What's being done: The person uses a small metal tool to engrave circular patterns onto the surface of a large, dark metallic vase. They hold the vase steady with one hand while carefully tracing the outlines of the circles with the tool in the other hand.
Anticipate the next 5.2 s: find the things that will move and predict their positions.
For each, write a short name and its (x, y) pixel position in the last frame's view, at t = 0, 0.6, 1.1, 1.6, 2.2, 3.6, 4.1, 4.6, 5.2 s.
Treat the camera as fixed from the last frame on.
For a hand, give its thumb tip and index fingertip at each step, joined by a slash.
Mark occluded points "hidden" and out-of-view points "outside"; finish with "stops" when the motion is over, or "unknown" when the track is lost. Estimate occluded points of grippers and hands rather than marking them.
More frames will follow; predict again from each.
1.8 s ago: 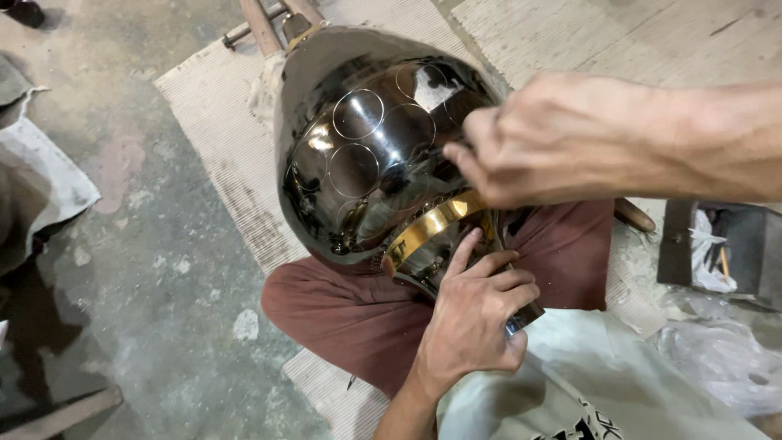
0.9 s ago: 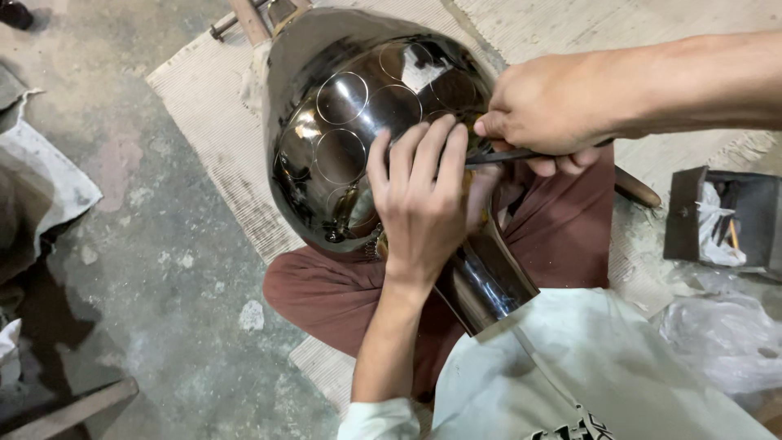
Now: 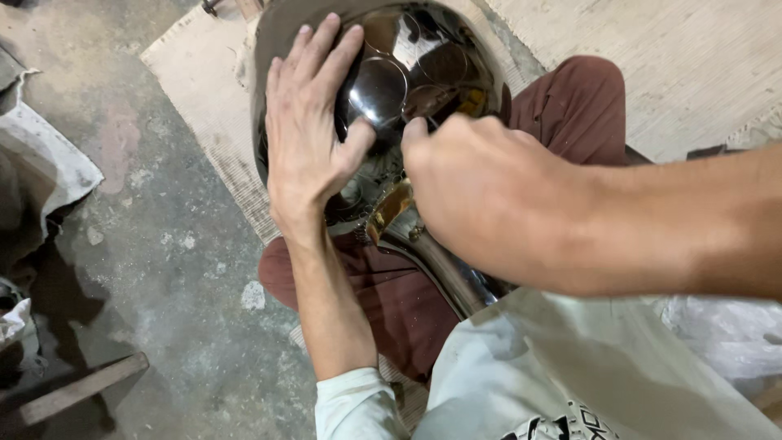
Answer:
small dark metal divider compass: hidden hidden hidden hidden (524, 84) (537, 56) (503, 135) (499, 133) (491, 134)
left hand: (365, 125)/(352, 28) (345, 128)/(339, 36) (345, 137)/(340, 45) (341, 129)/(338, 43) (314, 121)/(285, 69) (279, 160)/(238, 136) (451, 129)/(338, 64) (445, 137)/(340, 77) (443, 136)/(338, 79)
right hand: (453, 186)/(437, 147) (492, 144)/(434, 116) (496, 135)/(512, 118) (474, 95)/(438, 89) (501, 62)/(491, 83) (516, 73)/(509, 58) (517, 158)/(505, 114) (507, 156)/(491, 109) (502, 158)/(488, 110)

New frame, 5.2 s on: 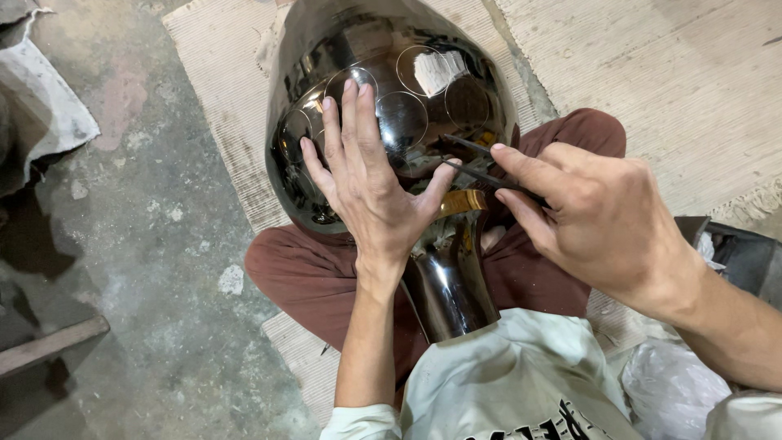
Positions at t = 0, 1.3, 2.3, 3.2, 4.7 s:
small dark metal divider compass: (499, 174) (504, 187) hidden (465, 149) hidden
left hand: (451, 164)/(364, 94) (441, 192)/(373, 118) (469, 320)/(498, 295) (487, 324)/(500, 311) (483, 308)/(507, 297)
right hand: (504, 198)/(500, 150) (496, 209)/(487, 201) (474, 154)/(487, 129) (494, 162)/(508, 167) (456, 197)/(455, 153)

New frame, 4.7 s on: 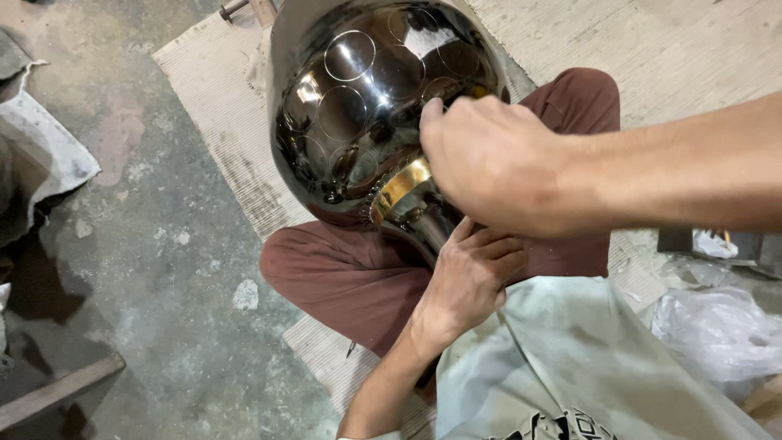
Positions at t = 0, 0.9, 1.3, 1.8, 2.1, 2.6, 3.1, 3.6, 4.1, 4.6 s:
large dark metallic vase with gold band: (389, 134) (388, 125) (399, 108) (389, 124) (388, 122) (396, 114) (398, 105) (399, 107) (401, 107) (399, 120)
small dark metal divider compass: hidden hidden (538, 57) (501, 77) (495, 55) (536, 98) (495, 123) (495, 123) (455, 121) (488, 135)
left hand: (501, 272)/(523, 256) (489, 279)/(511, 268) (391, 186)/(377, 188) (270, 119)/(248, 98) (258, 140)/(257, 114) (343, 144)/(269, 111) (442, 133)/(351, 66) (443, 136)/(351, 72) (451, 137)/(356, 74) (458, 155)/(370, 103)
right hand: (459, 154)/(451, 116) (493, 113)/(522, 105) (503, 68)/(501, 43) (481, 43)/(469, 48) (481, 38)/(471, 49) (517, 123)/(513, 76) (501, 149)/(495, 109) (498, 149)/(489, 111) (498, 140)/(465, 107) (511, 151)/(509, 146)

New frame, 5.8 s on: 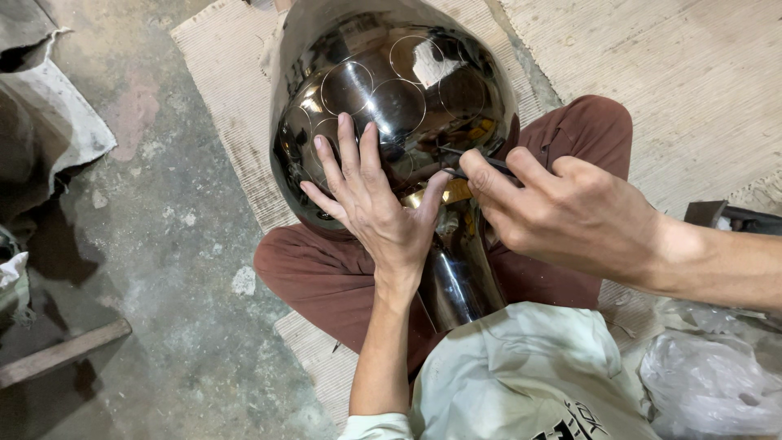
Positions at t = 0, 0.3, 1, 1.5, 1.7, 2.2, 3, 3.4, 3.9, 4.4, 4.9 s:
small dark metal divider compass: (492, 166) (490, 165) (490, 164) (490, 163) hidden hidden hidden (526, 156) (451, 133) (479, 171) (510, 133)
left hand: (451, 172)/(367, 126) (452, 172)/(369, 125) (447, 183)/(457, 133) (432, 163)/(454, 139) (436, 162)/(452, 150) (388, 119)/(366, 39) (374, 108)/(359, 37) (484, 130)/(478, 118) (420, 93)/outside (395, 106)/(386, 19) (383, 117)/(380, 25)
right hand: (513, 195)/(495, 181) (517, 190)/(506, 181) (426, 152)/(443, 137) (383, 234)/(343, 103) (403, 208)/(430, 158) (505, 141)/(494, 128) (508, 162)/(519, 173) (503, 128)/(522, 159) (499, 152)/(483, 131) (524, 189)/(455, 172) (518, 153)/(502, 118)

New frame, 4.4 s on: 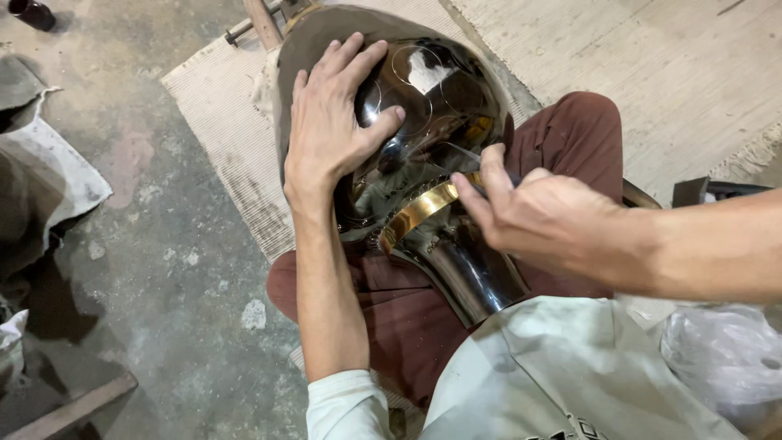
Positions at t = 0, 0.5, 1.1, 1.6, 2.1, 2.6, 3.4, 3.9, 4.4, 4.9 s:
small dark metal divider compass: (479, 171) (500, 135) (521, 99) (500, 89) (514, 156) (497, 154) (496, 164) stops
left hand: (392, 121)/(375, 44) (382, 131)/(370, 49) (278, 159)/(261, 120) (259, 197)/(271, 170) (435, 170)/(353, 114) (451, 159)/(372, 107) (448, 187)/(386, 128) (448, 178)/(393, 129) (450, 173)/(387, 128) (449, 174)/(385, 130)
right hand: (524, 181)/(456, 175) (512, 150)/(493, 120) (506, 100)/(508, 72) (488, 81)/(490, 88) (524, 173)/(525, 130) (508, 179)/(496, 140) (503, 187)/(480, 173) (509, 191)/(499, 176) stops

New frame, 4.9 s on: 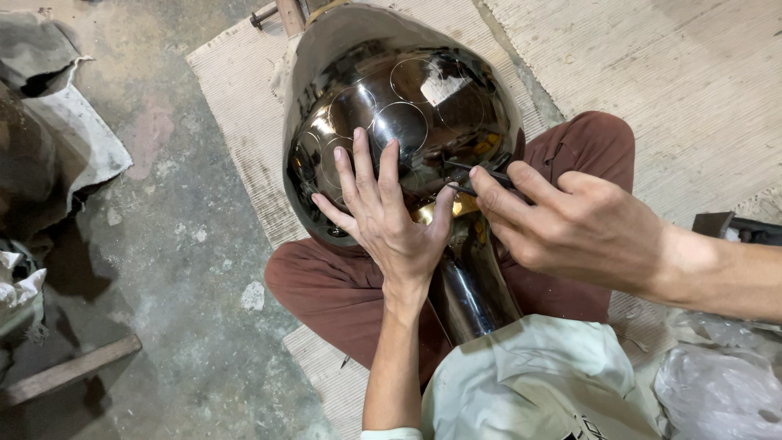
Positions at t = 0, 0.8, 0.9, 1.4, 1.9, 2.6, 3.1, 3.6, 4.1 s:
small dark metal divider compass: (499, 180) (500, 178) (480, 174) hidden hidden (527, 183) (460, 157) (466, 176) hidden
left hand: (454, 187)/(390, 140) (453, 199)/(392, 144) (459, 203)/(407, 158) (510, 333)/(520, 290) (509, 321)/(527, 309) (486, 178)/(468, 140) (464, 180)/(444, 99) (441, 129)/(409, 50) (436, 134)/(405, 53)
right hand: (511, 213)/(497, 199) (516, 206)/(474, 190) (519, 197)/(474, 169) (497, 164)/(459, 143) (526, 140)/(466, 126) (484, 151)/(512, 189) (487, 164)/(481, 143) (505, 220)/(448, 173) (534, 195)/(473, 154)

